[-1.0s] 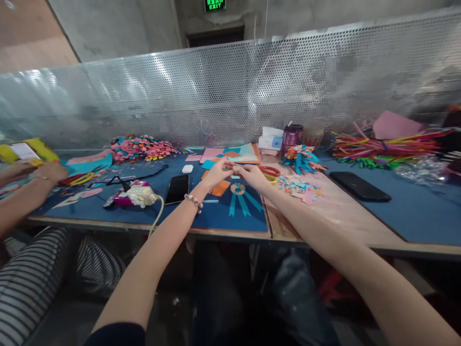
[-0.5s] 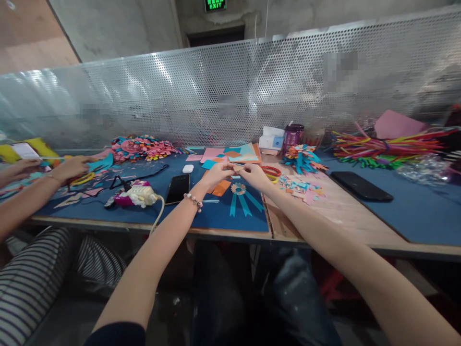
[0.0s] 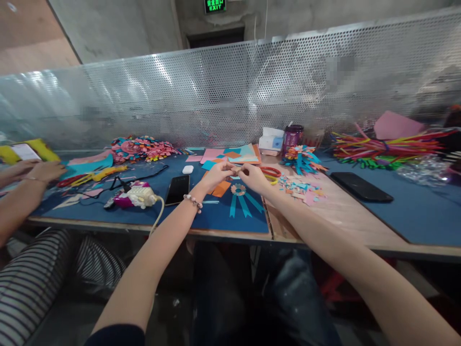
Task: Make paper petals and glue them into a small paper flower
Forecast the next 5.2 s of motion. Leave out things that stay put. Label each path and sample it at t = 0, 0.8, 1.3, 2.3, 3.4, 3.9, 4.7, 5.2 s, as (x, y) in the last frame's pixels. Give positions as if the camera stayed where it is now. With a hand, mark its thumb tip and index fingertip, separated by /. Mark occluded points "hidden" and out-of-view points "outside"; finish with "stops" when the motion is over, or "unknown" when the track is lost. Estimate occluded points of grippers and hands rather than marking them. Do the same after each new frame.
left hand: (237, 173)/(237, 170) (237, 169)/(236, 163) stops
right hand: (239, 171)/(241, 175) (238, 166)/(236, 167) (240, 166)/(238, 169) (238, 164)/(238, 167) (237, 168)/(238, 169) stops

